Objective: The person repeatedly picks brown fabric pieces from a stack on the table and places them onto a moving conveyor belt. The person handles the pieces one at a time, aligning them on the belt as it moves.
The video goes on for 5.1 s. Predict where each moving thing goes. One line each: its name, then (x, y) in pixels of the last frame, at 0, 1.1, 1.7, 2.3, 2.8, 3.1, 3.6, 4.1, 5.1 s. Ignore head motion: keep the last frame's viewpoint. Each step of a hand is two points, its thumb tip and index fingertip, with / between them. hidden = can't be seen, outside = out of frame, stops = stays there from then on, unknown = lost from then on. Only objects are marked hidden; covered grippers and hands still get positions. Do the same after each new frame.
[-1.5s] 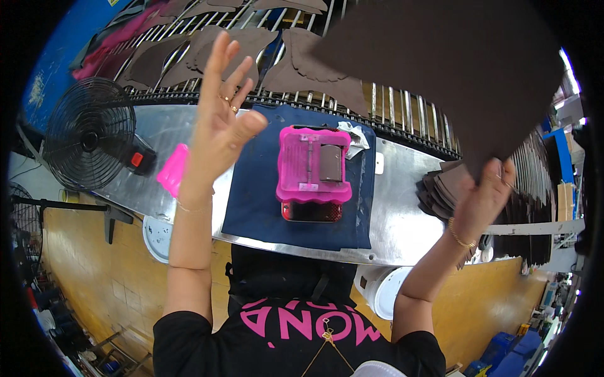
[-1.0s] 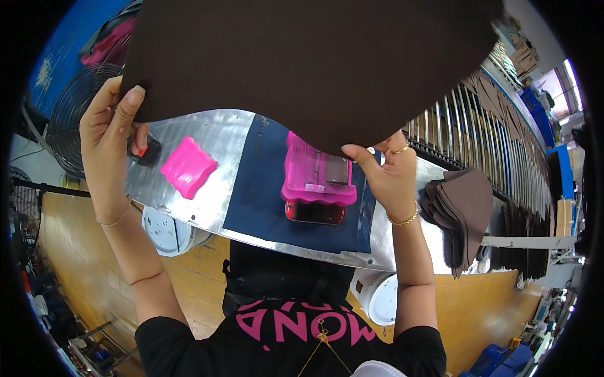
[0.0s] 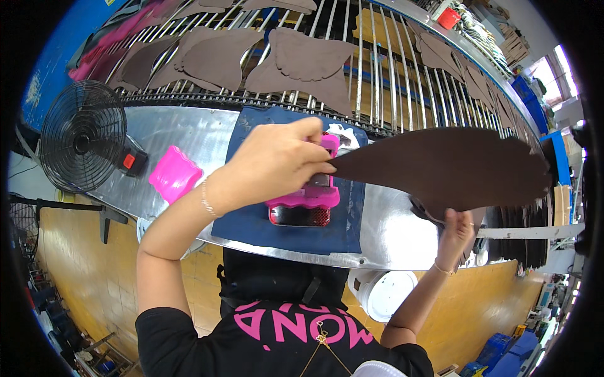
brown fabric piece: (453, 168) (337, 55) (318, 67) (303, 63) stops
brown fabric piece: (461, 194) (461, 194) (461, 194) (482, 180) (398, 58) (326, 55) (334, 74) (424, 182) (407, 83)
left hand: (325, 171)/(319, 161) (305, 40)/(304, 39) (282, 62)/(276, 59) (288, 71)/(289, 60) (234, 46)/(241, 67) (140, 63)/(144, 51) (174, 123)/(175, 120) (299, 155)/(300, 146) (197, 139)/(193, 112)
right hand: (448, 208)/(449, 211) (479, 239)/(484, 237) (465, 247)/(470, 251) (497, 234)/(501, 232) (426, 153)/(434, 134) (335, 152)/(340, 139) (353, 167)/(354, 161) (413, 210)/(417, 207) (408, 112)/(413, 107)

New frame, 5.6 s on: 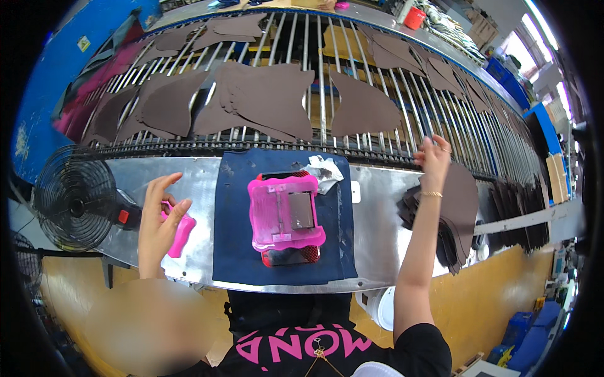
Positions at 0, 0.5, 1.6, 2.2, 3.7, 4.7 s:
brown fabric piece: (457, 198) (450, 196) (346, 108) (249, 107) (373, 95) (343, 115)
brown fabric piece: hidden hidden (455, 209) (455, 209) (455, 209) (449, 199)
left hand: (186, 204)/(178, 178) (212, 206)/(207, 180) (196, 163)/(202, 147) (120, 192)/(118, 177) (203, 173)/(202, 153) (188, 184)/(192, 167)
right hand: (427, 139)/(432, 138) (463, 227)/(475, 232) (406, 195)/(413, 171) (304, 191)/(310, 172) (418, 126)/(419, 119) (463, 227)/(474, 232)

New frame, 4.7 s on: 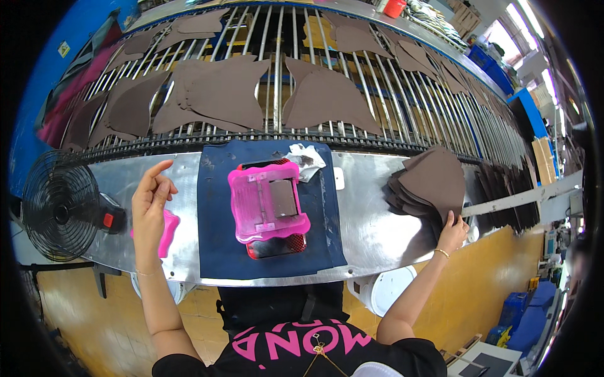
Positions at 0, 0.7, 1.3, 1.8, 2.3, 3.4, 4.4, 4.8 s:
brown fabric piece: (434, 181) (437, 185) (315, 120) (239, 100) (339, 172) (366, 108) (294, 85) (294, 85)
left hand: (169, 181)/(172, 163) (174, 194)/(177, 181) (183, 161)/(188, 149) (99, 185)/(101, 174) (215, 184)/(210, 181) (407, 20)/(405, 6) (140, 211)/(118, 182) (156, 200)/(143, 171)
right hand: (450, 210)/(461, 214) (454, 215)/(462, 212) (390, 177)/(390, 147) (286, 181)/(289, 174) (361, 196)/(364, 191) (389, 124)/(390, 124) (371, 106)/(373, 116) (454, 213)/(461, 220)

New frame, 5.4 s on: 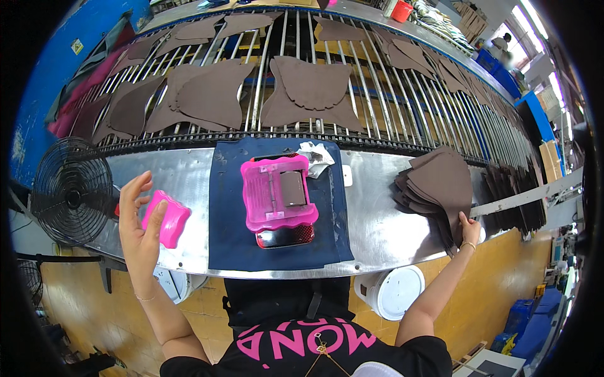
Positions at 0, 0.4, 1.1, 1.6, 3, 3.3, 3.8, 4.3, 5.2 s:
brown fabric piece: (442, 179) (451, 182) (249, 98) (261, 104) (367, 75) (306, 76) (304, 87) (303, 88) hidden
brown fabric piece: hidden hidden (441, 180) (441, 180) (441, 180) (441, 180) (440, 179) (441, 180) (324, 78)
left hand: (163, 204)/(149, 176) (178, 200)/(166, 168) (141, 144)/(144, 133) (146, 166)/(149, 163) (320, 62)/(321, 58) (270, 81)/(271, 74) (276, 92)/(276, 87) (269, 98)/(253, 76) (168, 105)/(175, 97)
right hand: (459, 213)/(466, 223) (474, 215)/(475, 211) (321, 171)/(328, 148) (322, 179)/(322, 170) (477, 207)/(484, 199) (455, 219)/(467, 217) (453, 220)/(465, 221) (454, 217)/(468, 217) (360, 169)/(373, 144)

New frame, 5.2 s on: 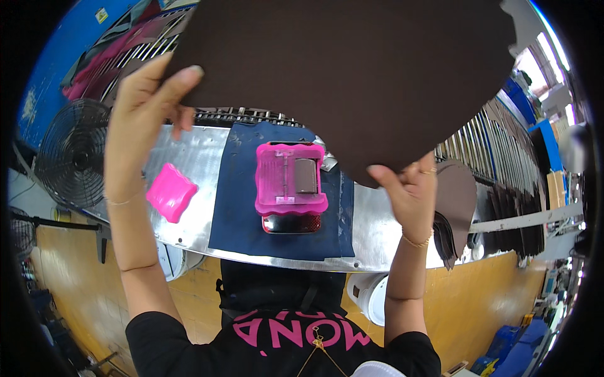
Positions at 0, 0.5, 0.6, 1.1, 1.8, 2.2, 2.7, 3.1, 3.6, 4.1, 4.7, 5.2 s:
brown fabric piece: (354, 71) (287, 72) (299, 80) (411, 153) (452, 116) (401, 93) (392, 98) stops
brown fabric piece: (456, 193) (456, 193) (456, 193) (456, 193) (456, 193) (456, 193) (456, 193) (453, 187) (459, 192) (492, 147) (280, 70) (314, 97)
left hand: (198, 73)/(205, 68) (144, 132)/(144, 134) (164, 142)/(163, 148) (288, 162)/(284, 156) (299, 132)/(298, 115) (208, 141)/(209, 136) (201, 142)/(206, 131) (213, 142)/(219, 124) (210, 157)/(214, 143) (263, 144)/(262, 113) (124, 130)/(122, 120) (187, 156)/(188, 152)
right hand: (377, 164)/(392, 142) (315, 163)/(321, 153) (331, 167)/(335, 159) (403, 202)/(407, 203) (439, 177)/(444, 164) (389, 115)/(392, 110) (453, 182)/(454, 179) (457, 225)/(468, 230) (461, 229)/(469, 233) (493, 200)/(489, 193) (310, 159)/(316, 146) (349, 177)/(350, 170)

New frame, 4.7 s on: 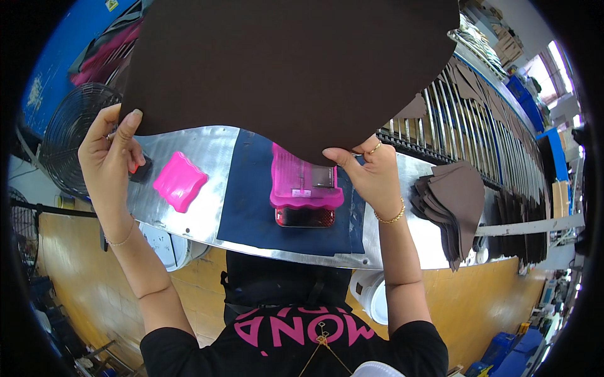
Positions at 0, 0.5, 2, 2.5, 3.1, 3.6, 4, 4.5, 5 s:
brown fabric piece: (297, 61) (331, 90) (404, 93) (393, 95) stops
brown fabric piece: (458, 193) (458, 193) (458, 193) (458, 193) (460, 191) (502, 134) (338, 62) (318, 67) (416, 152)
left hand: (135, 114)/(133, 104) (200, 145)/(200, 140) (189, 138)/(186, 122) (196, 140)/(194, 125) (216, 150)/(217, 135) (258, 135)/(257, 110) (202, 92)/(207, 91) (166, 121)/(168, 119) (288, 151)/(283, 145)
right hand: (327, 152)/(333, 139) (363, 172)/(364, 165) (435, 125)/(436, 122) (467, 178)/(473, 175) (467, 232)/(478, 238) (508, 215)/(511, 208) (391, 155)/(403, 138) (342, 158)/(346, 150) (408, 194)/(412, 193)

